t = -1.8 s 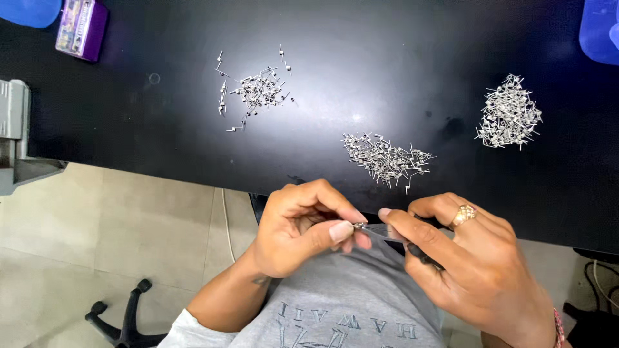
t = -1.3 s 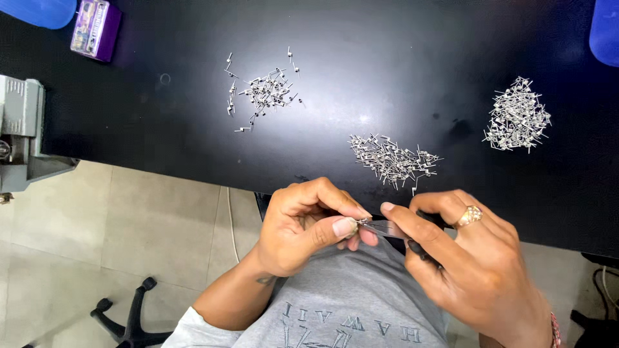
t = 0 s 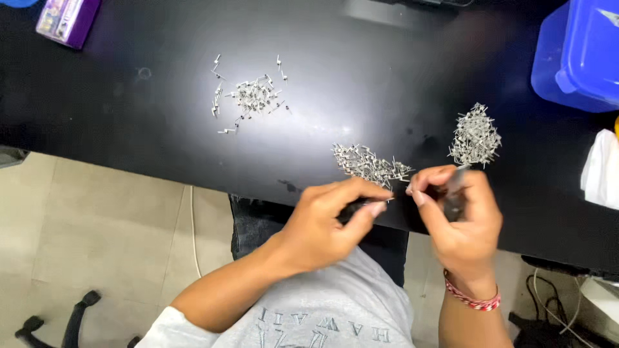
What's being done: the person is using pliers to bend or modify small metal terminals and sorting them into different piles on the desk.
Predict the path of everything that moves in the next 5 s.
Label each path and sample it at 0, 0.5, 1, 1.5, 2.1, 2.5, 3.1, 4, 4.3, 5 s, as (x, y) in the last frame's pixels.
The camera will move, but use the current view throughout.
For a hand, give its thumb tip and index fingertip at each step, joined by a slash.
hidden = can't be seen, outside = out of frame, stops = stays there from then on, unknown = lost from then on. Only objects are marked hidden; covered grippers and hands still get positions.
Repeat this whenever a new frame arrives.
black-handled pliers: (454, 196) (460, 192) (455, 199) (407, 209) (397, 223) (400, 228) (410, 224) (398, 260) (388, 275) (442, 238)
small metal terminal: (389, 200) (406, 205) (391, 195) (373, 186) (362, 200) (362, 206) (358, 204) (341, 261) (342, 280) (317, 250)
left hand: (377, 206)/(387, 195) (389, 208)/(399, 193) (380, 201)/(382, 183) (363, 191)/(365, 186) (354, 188)/(354, 198) (359, 218)/(345, 212) (355, 209)/(357, 180) (335, 252)/(340, 249) (330, 273)/(340, 266) (315, 243)/(306, 250)
right hand: (419, 191)/(438, 190) (418, 205)/(440, 187) (427, 203)/(431, 191) (403, 208)/(395, 187) (397, 227)/(384, 203) (399, 226)/(385, 207) (412, 224)/(397, 203) (392, 256)/(383, 232) (393, 238)/(374, 246) (431, 226)/(428, 218)

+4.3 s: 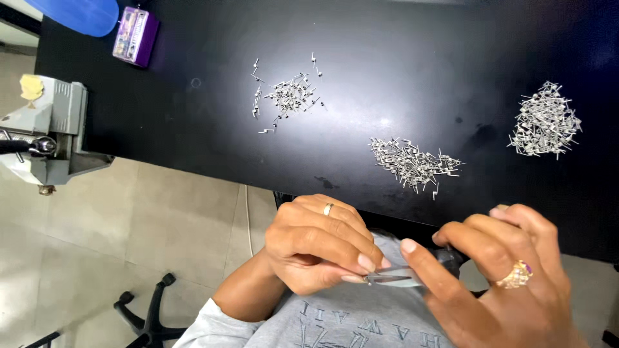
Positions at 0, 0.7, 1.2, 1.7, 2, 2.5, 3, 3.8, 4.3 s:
black-handled pliers: (427, 277) (496, 239) (435, 207) (498, 216) (486, 209) (473, 228) (447, 216) (437, 233) (445, 236)
small metal terminal: (370, 278) (346, 247) hidden hidden hidden hidden hidden hidden hidden
small metal terminal: hidden hidden hidden (433, 216) (431, 215) (407, 191) (404, 194) (396, 207) (398, 215)
left hand: (358, 271)/(369, 265) (342, 239)/(335, 247) (301, 145)/(301, 140) (419, 220)/(424, 213) (421, 220)/(420, 216) (396, 199)/(402, 194) (392, 198)/(398, 196) (389, 200)/(387, 206) (396, 227)/(385, 223)
right hand: (435, 237)/(410, 245) (482, 226)/(479, 216) (435, 193)/(430, 198) (448, 217)/(473, 211) (440, 217)/(464, 205) (458, 223)/(450, 205) (443, 214)/(434, 192) (435, 234)/(419, 209) (448, 232)/(424, 213)

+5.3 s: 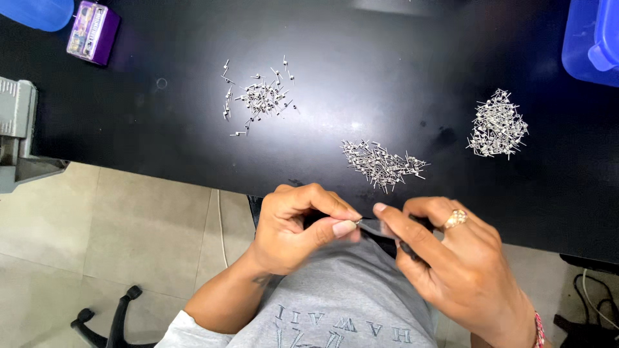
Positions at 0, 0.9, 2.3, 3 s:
black-handled pliers: (399, 239) (397, 225) (394, 231) (415, 215)
small metal terminal: (359, 221) (354, 206) (343, 221) (301, 173)
left hand: (353, 224)/(350, 221) (343, 212)/(347, 205) (338, 225)/(336, 218) (295, 173)/(292, 173)
right hand: (403, 232)/(381, 212) (397, 223)/(380, 199) (400, 229)/(379, 207) (413, 217)/(402, 195)

